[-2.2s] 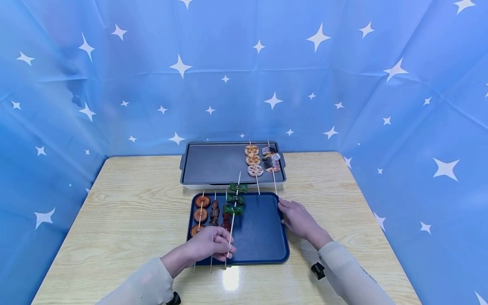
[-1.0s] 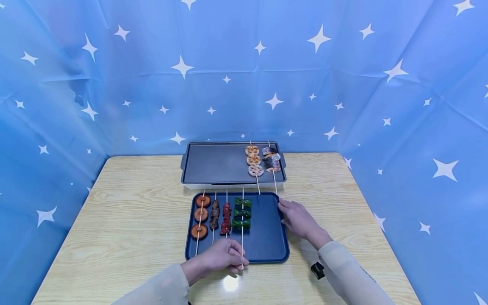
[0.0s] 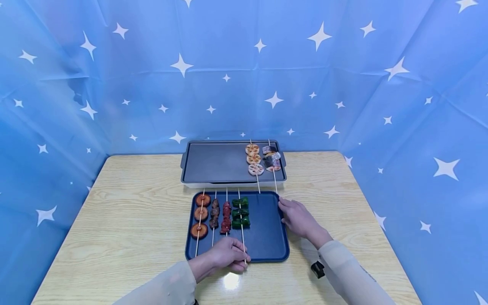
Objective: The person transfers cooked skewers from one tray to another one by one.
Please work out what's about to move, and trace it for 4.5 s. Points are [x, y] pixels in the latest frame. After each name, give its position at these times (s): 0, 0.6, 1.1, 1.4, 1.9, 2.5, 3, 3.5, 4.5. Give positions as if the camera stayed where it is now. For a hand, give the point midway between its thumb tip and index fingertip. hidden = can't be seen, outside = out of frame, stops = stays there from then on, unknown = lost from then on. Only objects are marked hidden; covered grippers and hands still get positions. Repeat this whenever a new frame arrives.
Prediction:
left hand: [253, 257] [251, 256] [245, 247] [230, 226] [192, 210] [193, 223] stops

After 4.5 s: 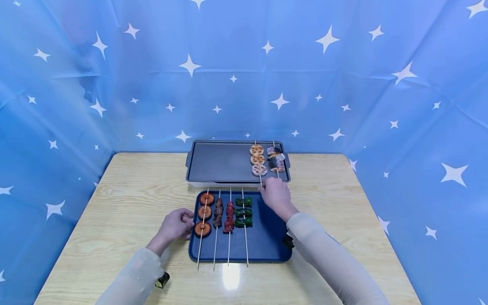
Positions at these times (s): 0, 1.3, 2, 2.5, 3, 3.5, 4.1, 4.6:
lotus root skewer: [258, 159] [254, 161] [252, 168] [253, 188] [255, 207] [265, 216] [267, 215] [263, 217]
right hand: [266, 191] [265, 187] [269, 206] [275, 227] [287, 244] [299, 252] [290, 251] [278, 254]

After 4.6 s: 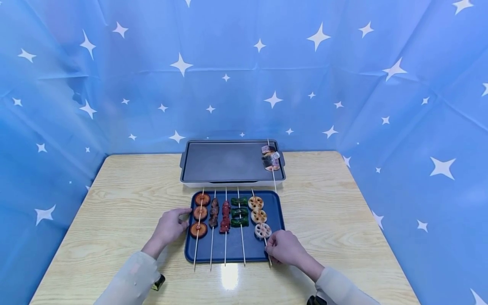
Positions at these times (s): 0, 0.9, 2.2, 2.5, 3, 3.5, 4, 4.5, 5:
right hand: [275, 252] [270, 247] [282, 190] [281, 190] [281, 188] stops

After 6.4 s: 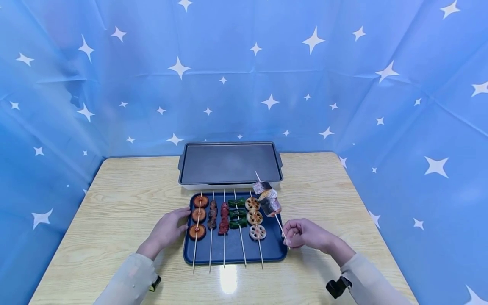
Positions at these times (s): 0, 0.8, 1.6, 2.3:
fish chunk skewer: [268, 199] [272, 213] stops
right hand: [292, 242] [300, 253] [291, 257] [282, 256]

